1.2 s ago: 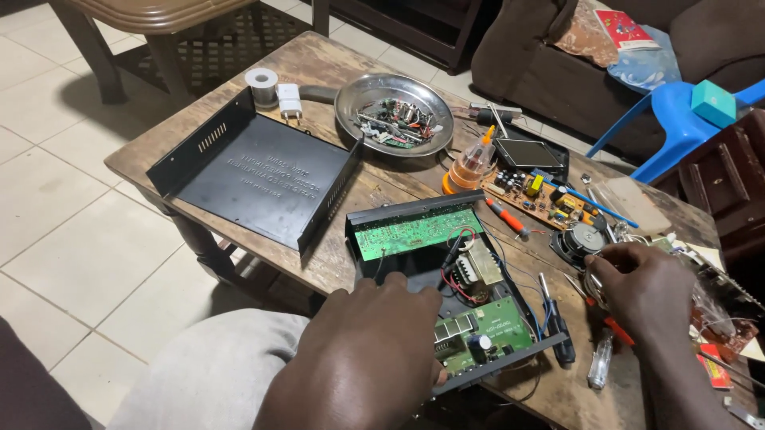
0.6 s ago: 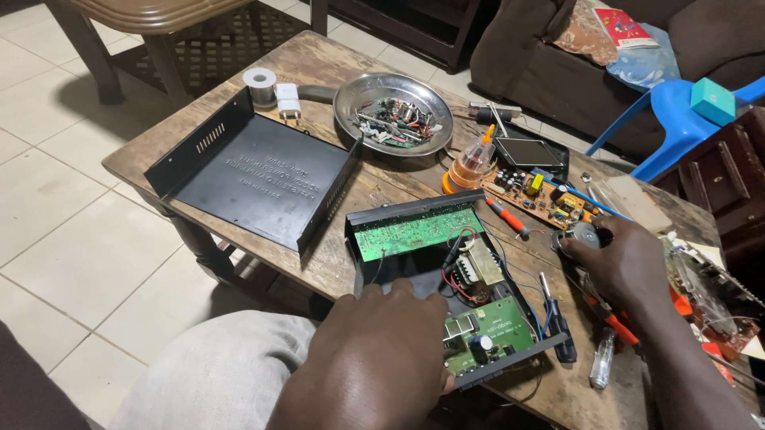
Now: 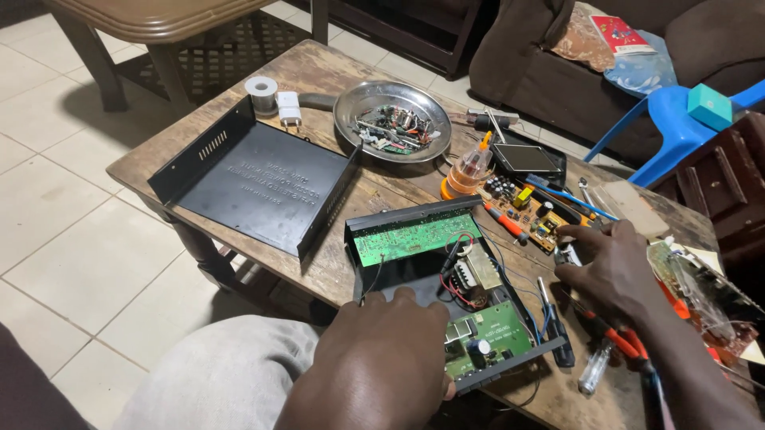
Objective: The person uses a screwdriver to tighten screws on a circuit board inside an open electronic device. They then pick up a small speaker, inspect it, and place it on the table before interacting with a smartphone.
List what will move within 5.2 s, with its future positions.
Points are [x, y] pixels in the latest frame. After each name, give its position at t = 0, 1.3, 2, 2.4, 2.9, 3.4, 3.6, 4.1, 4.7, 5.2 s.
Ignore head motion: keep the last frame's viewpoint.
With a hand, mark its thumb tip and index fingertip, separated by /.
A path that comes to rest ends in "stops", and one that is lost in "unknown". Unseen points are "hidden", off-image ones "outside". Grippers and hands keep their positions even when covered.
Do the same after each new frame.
small round speaker: [574, 252] [651, 266] [671, 395] [654, 387] [661, 389] [655, 392] [653, 393] [654, 396] [648, 393] outside
left hand: [445, 389]/[435, 330] [544, 350]/[520, 312] [695, 384]/[679, 361] [656, 376]/[655, 339] [640, 374]/[622, 351] [632, 392]/[641, 336] [628, 396]/[637, 331] [634, 406]/[647, 330] [646, 429]/[653, 336] outside/[666, 381]
right hand: [556, 266]/[562, 232] [687, 260]/[650, 249] [727, 422]/[681, 382] [699, 424]/[682, 390] outside/[716, 407] outside/[708, 421] outside/[705, 422] outside/[710, 419] outside/[709, 394] outside/[665, 383]

